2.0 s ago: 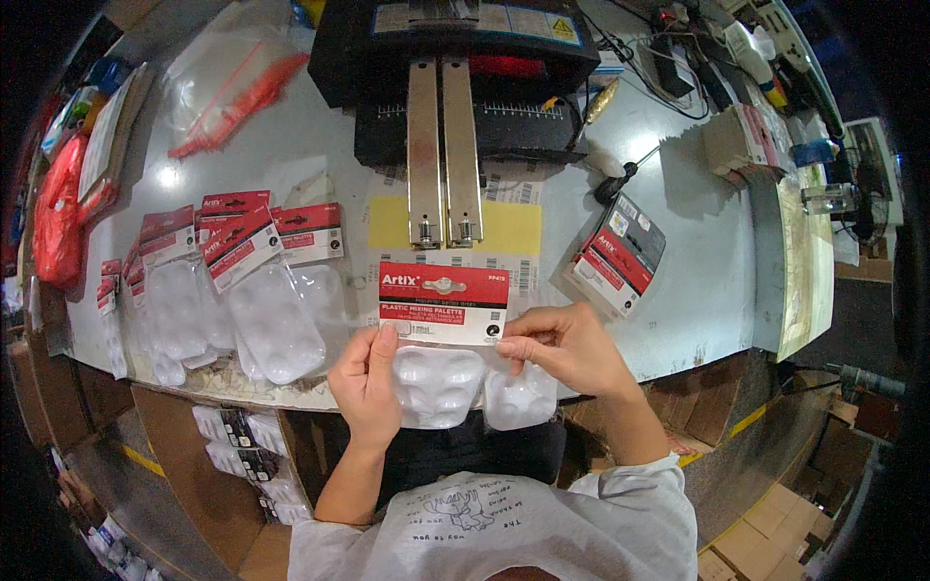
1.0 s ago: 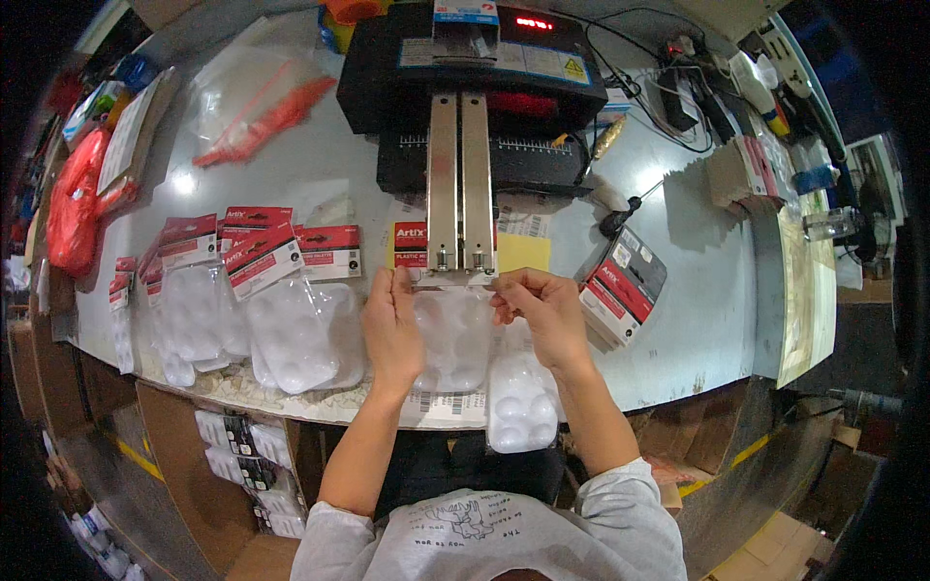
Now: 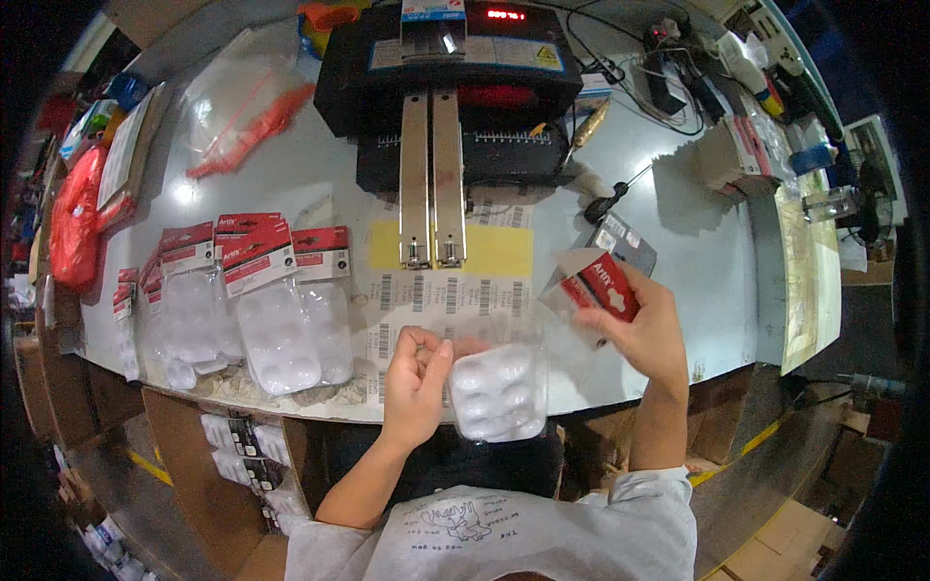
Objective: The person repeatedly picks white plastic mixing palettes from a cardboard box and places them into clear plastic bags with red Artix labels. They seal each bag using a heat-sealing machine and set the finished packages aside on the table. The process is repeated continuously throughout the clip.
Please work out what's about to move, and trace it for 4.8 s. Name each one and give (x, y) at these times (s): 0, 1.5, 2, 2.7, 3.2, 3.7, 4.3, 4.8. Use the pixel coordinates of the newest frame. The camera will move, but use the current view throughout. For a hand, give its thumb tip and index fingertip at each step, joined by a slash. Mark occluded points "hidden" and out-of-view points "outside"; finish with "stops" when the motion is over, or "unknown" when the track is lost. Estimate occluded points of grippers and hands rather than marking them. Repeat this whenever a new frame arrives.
bagged white palette: (493, 391) (431, 396) (432, 372) (432, 376) (436, 341) (311, 340) (281, 331) (281, 331)
red Artix header card: (593, 293) (440, 320) (430, 297) (429, 296) (425, 252) (266, 268) (264, 253) (264, 253)
bagged white palette: hidden (506, 396) (506, 396) (506, 396) (506, 396) (506, 396) (468, 407) (452, 415)
red Artix header card: hidden hidden hidden hidden hidden (601, 274) (580, 297) (476, 349)
left hand: (445, 341)/(439, 351) (385, 338)/(398, 345) (383, 306)/(400, 305) (384, 304)/(396, 318) (379, 271)/(389, 280) (279, 303)/(254, 277) (432, 358)/(439, 351) (433, 372)/(436, 372)
right hand: (574, 314)/(596, 266) (493, 352)/(493, 360) (485, 313)/(484, 320) (484, 308)/(482, 314) (483, 278)/(481, 277) (579, 309)/(629, 235) (568, 316)/(577, 280) (472, 369)/(489, 340)

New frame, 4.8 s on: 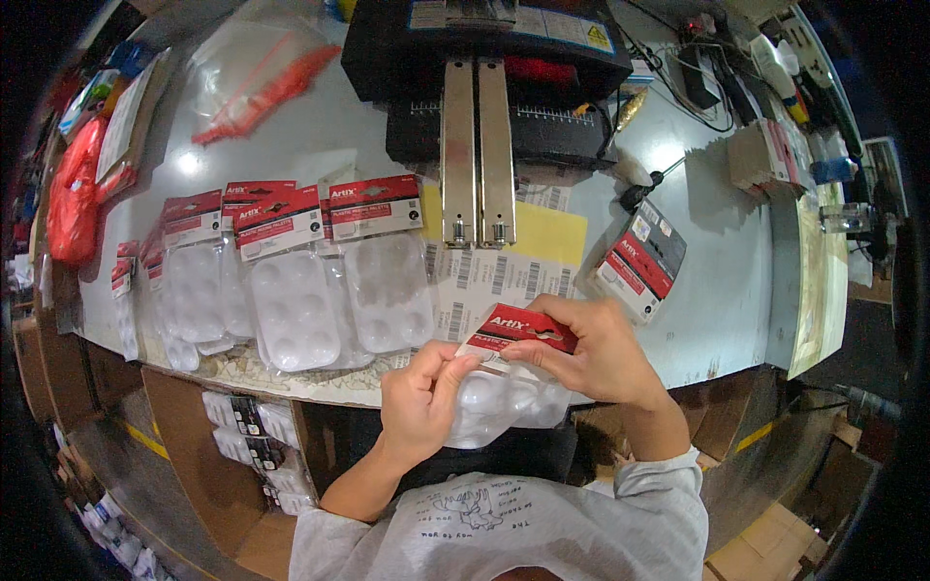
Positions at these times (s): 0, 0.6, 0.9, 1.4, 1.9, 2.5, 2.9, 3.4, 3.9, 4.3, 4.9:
bagged white palette: (484, 405) (465, 380) (465, 319) (302, 313) (311, 314) (311, 314) (311, 314) (311, 314) (311, 314) hidden hidden
red Artix header card: (517, 338) (467, 291) (456, 229) (277, 226) (287, 225) (287, 225) (287, 225) (287, 225) (287, 225) hidden hidden
bagged white palette: (545, 404) (545, 404) (545, 404) (545, 404) (528, 397) (487, 412) (467, 387) (468, 345) (456, 345) (283, 343) hidden
red Artix header card: hidden hidden hidden (628, 266) (638, 259) (521, 343) (477, 309) (458, 262) (451, 243) (281, 222) hidden
pile of packaged Artix palettes: (212, 279) (212, 279) (212, 279) (212, 279) (212, 279) (212, 279) (212, 279) (212, 279) (212, 279) (212, 279) (159, 266)
barcode sticker sheet with yellow strip: (501, 280) (501, 280) (501, 280) (501, 280) (501, 280) (501, 280) (501, 280) (501, 280) (501, 280) (488, 313) (394, 243)
left hand: (464, 358)/(466, 358) (410, 311)/(420, 324) (407, 251)/(415, 271) (407, 281)/(355, 267) (492, 336)/(494, 335) (478, 361)/(477, 358) (428, 328)/(439, 334) (411, 279)/(422, 293) (437, 289)/(419, 276) (326, 289)/(239, 248) (177, 271)/(157, 234)
right hand: (510, 359)/(526, 327) (526, 327)/(519, 335) (518, 257)/(506, 266) (637, 257)/(672, 225) (625, 275)/(660, 221) (518, 364)/(529, 338) (531, 347)/(533, 346) (516, 293)/(508, 300) (513, 272)/(507, 281) (421, 299)/(439, 268) (302, 323)/(308, 259)

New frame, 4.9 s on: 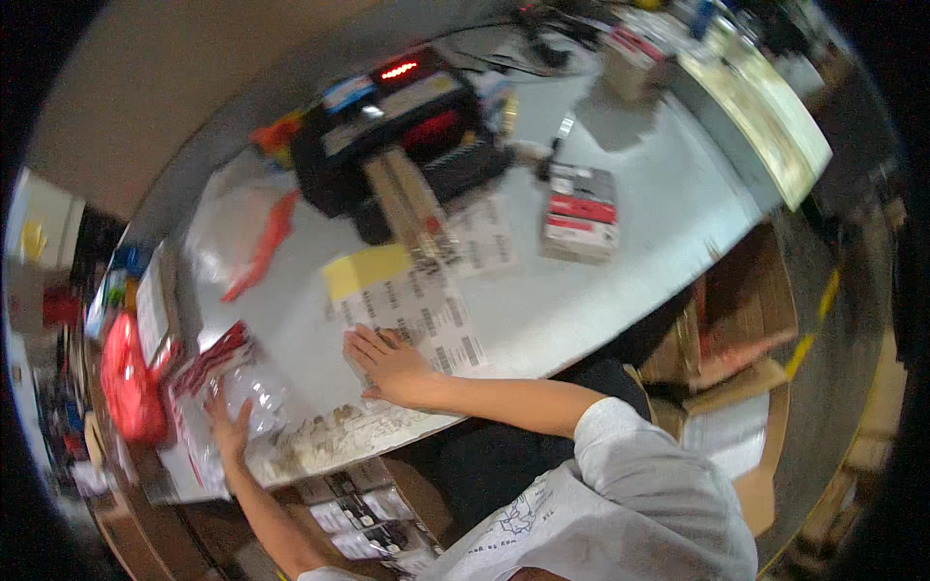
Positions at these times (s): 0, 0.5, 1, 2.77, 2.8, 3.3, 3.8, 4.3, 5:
pile of packaged Artix palettes: (230, 407) hidden hidden (241, 381) stops
barcode sticker sheet with yellow strip: (403, 308) (406, 278) hidden (428, 258) (426, 254) (418, 249) (442, 244) (470, 238) (470, 238)
left hand: (247, 407)/(219, 384) (329, 374)/(295, 344) (330, 388)/(291, 358) (418, 260)/(381, 260) (415, 263)/(381, 259) (438, 261)/(407, 238) (508, 266)/(492, 233) (517, 293)/(504, 269) (521, 299)/(513, 274)
right hand: (361, 398)/(345, 349) (630, 360)/(637, 344) (673, 437)/(701, 427) (681, 439)/(703, 421) (680, 439)/(704, 423) (673, 439)/(697, 425) (678, 433)/(702, 427) (678, 437)/(698, 422) (683, 434)/(702, 418)

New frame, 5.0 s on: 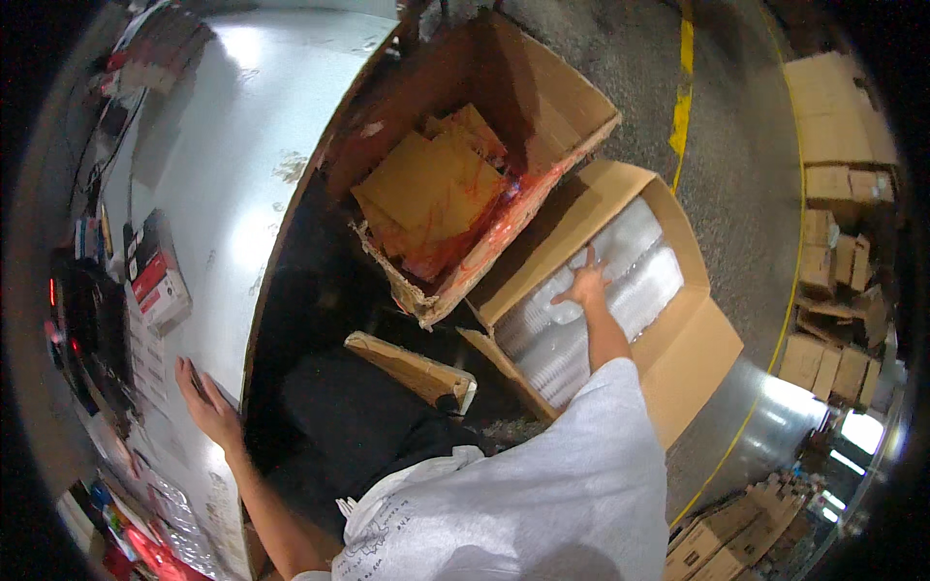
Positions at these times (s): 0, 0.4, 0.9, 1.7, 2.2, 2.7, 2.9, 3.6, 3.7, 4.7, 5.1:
stack of bagged white palettes: (570, 288) (576, 292) (575, 289) (556, 304) (556, 306) (508, 349) (233, 451) (208, 445) (209, 441) (218, 446) (221, 459)
left hand: (201, 375)/(185, 360) (203, 375)/(189, 358) (204, 379)/(189, 362) (203, 377)/(188, 358) (204, 377)/(189, 359) (360, 496)/(247, 399) (300, 525)/(204, 453) (225, 485)/(222, 435) (225, 483)/(222, 434) (234, 484)/(227, 430) (240, 487)/(221, 434)
right hand: (554, 305)/(573, 269) (555, 314)/(574, 280) (562, 304)/(575, 265) (542, 321)/(561, 284) (548, 316)/(566, 279) (510, 438)/(508, 318) (299, 494)/(241, 426) (185, 423)/(148, 387) (181, 413)/(153, 385) (212, 438)/(176, 361) (214, 423)/(164, 357)

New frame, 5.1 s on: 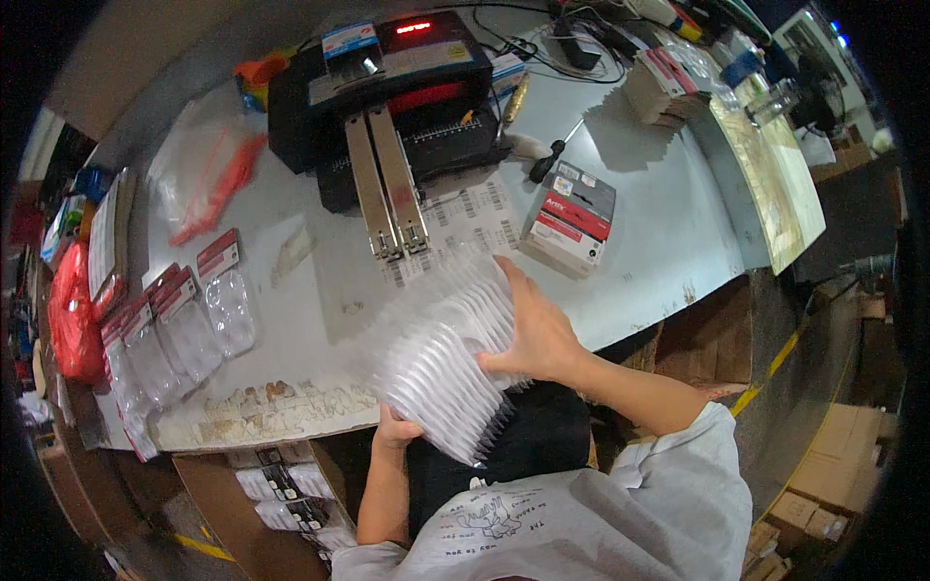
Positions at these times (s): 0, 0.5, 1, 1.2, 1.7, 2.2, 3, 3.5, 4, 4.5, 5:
stack of bagged white palettes: (440, 385) (442, 414) (414, 384) (423, 376) (405, 379) stops
stack of bagged white palettes: (482, 305) (483, 314) (491, 335) (484, 338) (482, 352) stops
bagged white palette: hidden hidden hidden hidden (428, 389) (431, 397) (450, 401) (439, 396) (434, 407) (426, 339) (297, 358)
red Artix header card: hidden hidden hidden hidden (568, 221) (570, 213) (444, 310) (437, 304) (411, 310) (396, 251) (268, 303)
left hand: (420, 421)/(417, 352) (476, 472)/(415, 386) (435, 391)/(393, 362) (441, 392)/(400, 359) (385, 356)/(369, 360) (370, 355)/(374, 360) (422, 350)/(428, 353) (394, 348)/(406, 347) (374, 344)/(393, 357) (367, 286)/(382, 303) (326, 349)/(298, 346)
right hand: (485, 355)/(507, 262) (491, 367)/(545, 288) (529, 358)/(542, 294) (526, 367)/(536, 313) (561, 254)/(580, 172) (562, 222)/(575, 171) (445, 321)/(453, 295) (467, 302)/(477, 284) (476, 318)/(480, 331) (458, 251)/(459, 264) (563, 240)/(585, 173)

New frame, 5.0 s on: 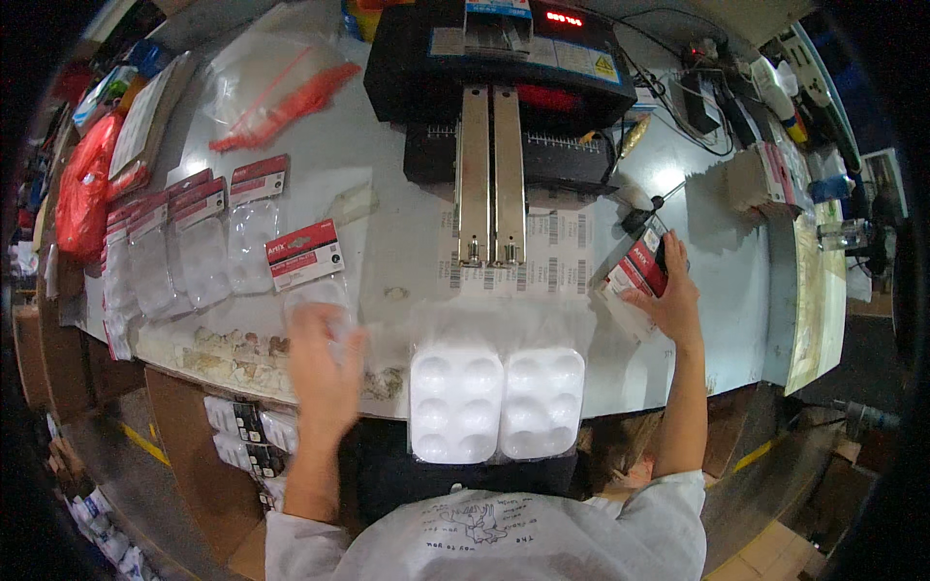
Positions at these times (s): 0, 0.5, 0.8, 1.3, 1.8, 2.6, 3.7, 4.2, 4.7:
bagged white palette: (456, 404) (462, 413) (477, 430) (480, 442) (456, 421) (330, 350) (293, 337) stops
red Artix header card: (636, 276) (638, 281) (568, 339) (523, 361) (471, 322) (322, 262) (303, 260) stops
bagged white palette: hidden hidden hidden hidden hidden (451, 395) (486, 426) (459, 425) (457, 417)
red Artix header card: hidden hidden hidden hidden hidden (636, 282) (539, 341) (488, 341) (469, 323)
left hand: (355, 326)/(324, 312) (421, 364)/(429, 359) (462, 378)/(478, 365) (462, 385)/(463, 382) (412, 336)/(422, 348) (302, 275)/(301, 272) (476, 378)/(483, 375) (431, 366)/(440, 374) (410, 350)/(424, 364)
right hand: (623, 292)/(668, 236) (644, 265)/(666, 244) (582, 342)/(587, 308) (513, 382)/(525, 350) (526, 360)/(520, 373) (625, 281)/(656, 237) (530, 365)/(544, 338) (534, 350)/(548, 339) (530, 360)/(525, 374)

